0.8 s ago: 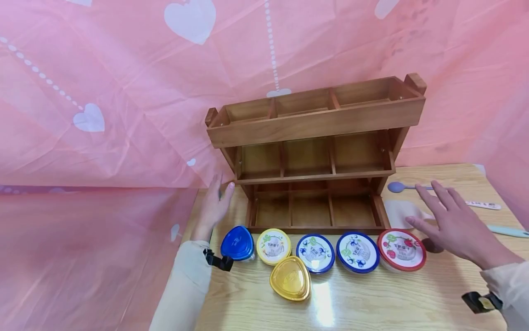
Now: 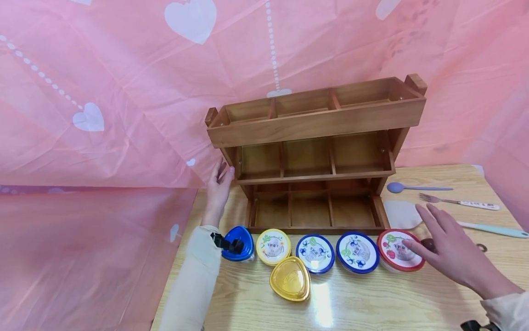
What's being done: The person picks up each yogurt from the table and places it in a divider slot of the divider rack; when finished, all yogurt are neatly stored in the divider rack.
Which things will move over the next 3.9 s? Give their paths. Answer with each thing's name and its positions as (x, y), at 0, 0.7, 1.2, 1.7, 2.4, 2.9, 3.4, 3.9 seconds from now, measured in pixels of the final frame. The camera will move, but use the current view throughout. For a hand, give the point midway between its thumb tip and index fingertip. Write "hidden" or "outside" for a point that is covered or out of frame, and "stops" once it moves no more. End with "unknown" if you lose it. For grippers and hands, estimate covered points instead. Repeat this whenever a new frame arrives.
red-lidded strawberry yogurt cup: (401, 250) (401, 250) (401, 250) (401, 249) (401, 250) (401, 250) (422, 233) (429, 195)
right hand: (420, 223) (410, 246) (407, 250) (405, 250) (405, 251) (406, 252) (427, 233) (434, 198)

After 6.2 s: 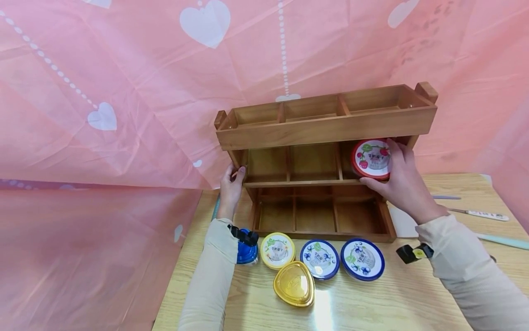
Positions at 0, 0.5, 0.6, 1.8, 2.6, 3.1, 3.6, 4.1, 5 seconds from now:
blue-lidded blueberry yogurt cup: (362, 259) (362, 259) (362, 259) (362, 259) (363, 259) (363, 259) (366, 259) (375, 251) (371, 245)
right hand: (383, 158) (395, 162) (399, 165) (384, 246) (375, 261) (372, 260) (376, 261) (386, 254) (382, 246)

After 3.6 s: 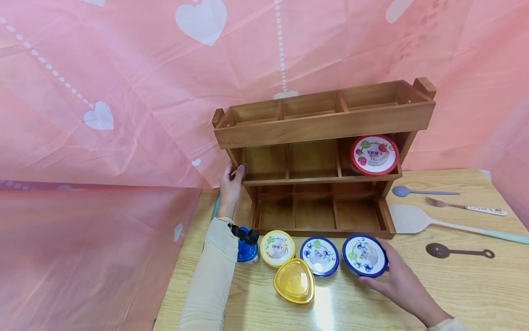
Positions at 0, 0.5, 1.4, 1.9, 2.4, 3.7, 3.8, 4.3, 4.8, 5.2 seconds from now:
blue-lidded blueberry yogurt cup: (365, 256) (374, 248) (371, 242) (353, 214) (333, 181) (310, 160) stops
right hand: (375, 258) (386, 251) (381, 243) (365, 216) (345, 183) (322, 159) (322, 159) (323, 160) (327, 165) (334, 173)

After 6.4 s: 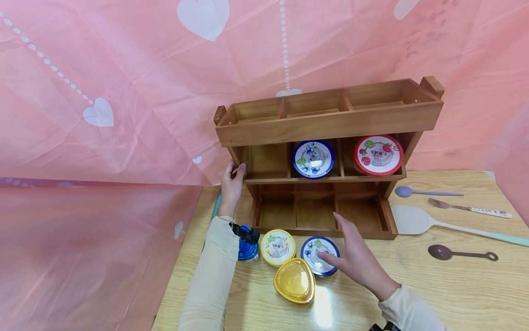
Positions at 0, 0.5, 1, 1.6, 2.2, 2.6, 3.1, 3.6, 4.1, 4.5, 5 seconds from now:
blue-lidded blueberry yogurt cup: (320, 256) (320, 256) (320, 256) (320, 256) (320, 256) (325, 252) (331, 240) (324, 235) (302, 219) (293, 206) (276, 177)
right hand: (335, 233) (336, 245) (333, 253) (331, 257) (332, 256) (337, 254) (344, 242) (337, 236) (315, 221) (307, 208) (290, 180)

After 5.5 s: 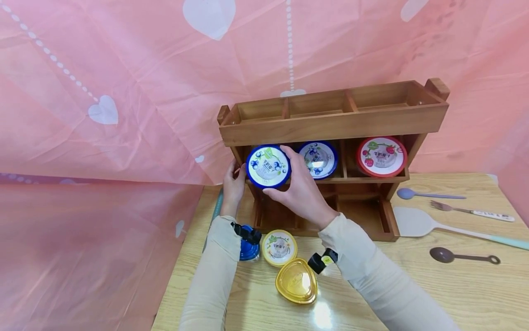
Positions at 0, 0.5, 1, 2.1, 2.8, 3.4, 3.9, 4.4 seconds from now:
right hand: (281, 169) (276, 160) (279, 163) (280, 180) (293, 206) (307, 245) (310, 270) (309, 278)

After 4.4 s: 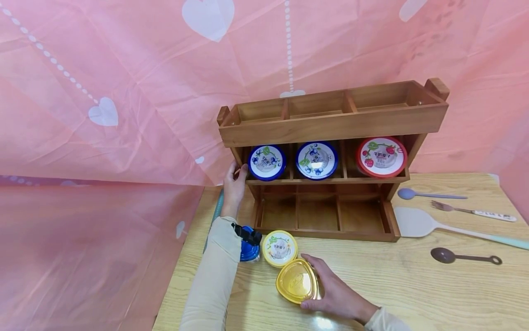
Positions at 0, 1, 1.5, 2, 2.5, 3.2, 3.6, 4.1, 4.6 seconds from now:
yellow triangular yogurt cup: (297, 281) (314, 269) (357, 234) (368, 209) stops
right hand: (310, 278) (327, 268) (371, 233) (384, 207) (382, 202) (379, 204) (380, 204) (385, 203) (390, 217)

